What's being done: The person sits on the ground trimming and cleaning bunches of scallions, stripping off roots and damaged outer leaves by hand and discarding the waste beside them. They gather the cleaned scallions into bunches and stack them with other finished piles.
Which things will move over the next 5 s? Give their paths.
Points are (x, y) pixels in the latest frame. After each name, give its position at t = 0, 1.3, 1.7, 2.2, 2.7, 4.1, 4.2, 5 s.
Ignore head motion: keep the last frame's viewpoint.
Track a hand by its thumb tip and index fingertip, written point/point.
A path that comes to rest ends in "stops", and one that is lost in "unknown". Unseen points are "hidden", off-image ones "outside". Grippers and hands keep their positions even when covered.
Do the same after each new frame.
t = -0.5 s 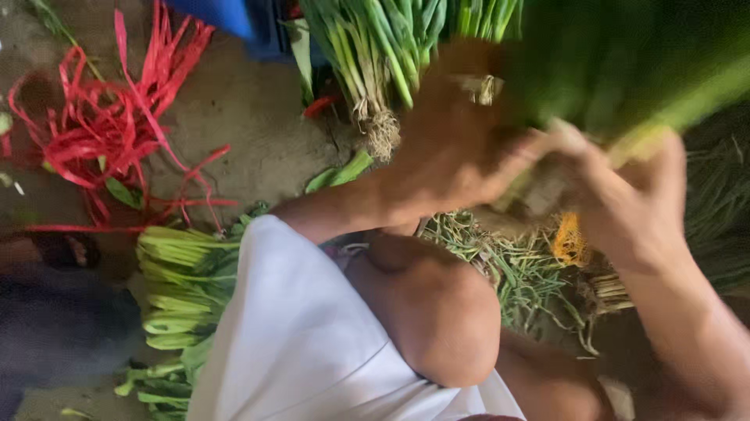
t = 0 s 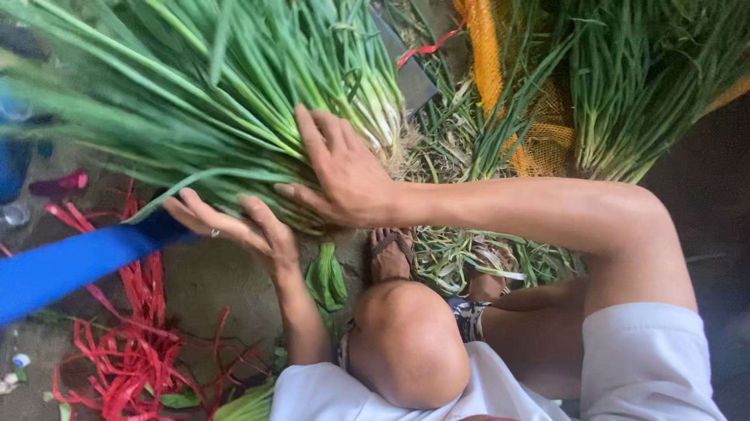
large bundle of scallions: (176, 123) (384, 168) stops
small bunch of scallions: (516, 103) (516, 103) (516, 103) (517, 176) (538, 178) (548, 188) (531, 166) (510, 171)
left hand: (247, 194)/(190, 196) (326, 161)/(263, 143) (478, 185)/(469, 181) (466, 218)/(461, 199) (473, 234)/(474, 204) (475, 245)/(471, 238) (472, 224)/(470, 216) (471, 220)/(470, 219)
right hand: (293, 189)/(308, 107) (494, 100)/(494, 87) (544, 195)/(539, 193) (474, 221)/(470, 210) (490, 211)/(515, 187) (566, 199)/(580, 186) (581, 203)/(604, 189) (502, 197)/(517, 177)

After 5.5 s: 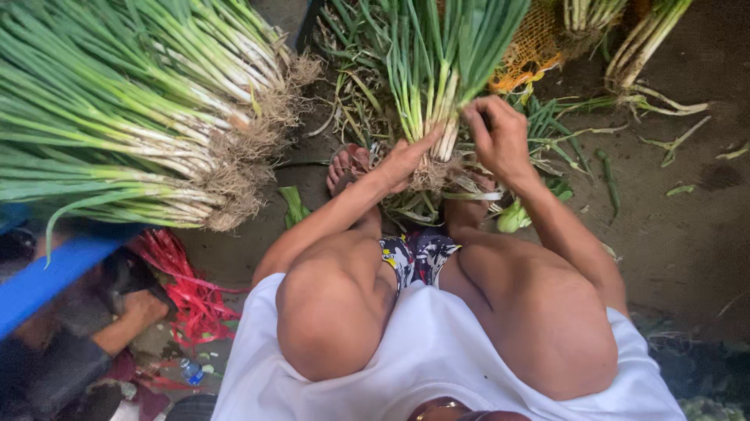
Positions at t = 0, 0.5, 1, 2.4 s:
small bunch of scallions: (436, 70) (433, 55) (432, 57) (415, 65)
left hand: (433, 132)/(439, 123) (434, 114)/(440, 103) (440, 122)/(446, 110) (440, 135)/(445, 125)
right hand: (465, 117)/(465, 115) (442, 208)/(433, 206) (472, 67)/(471, 40) (467, 107)/(476, 75)

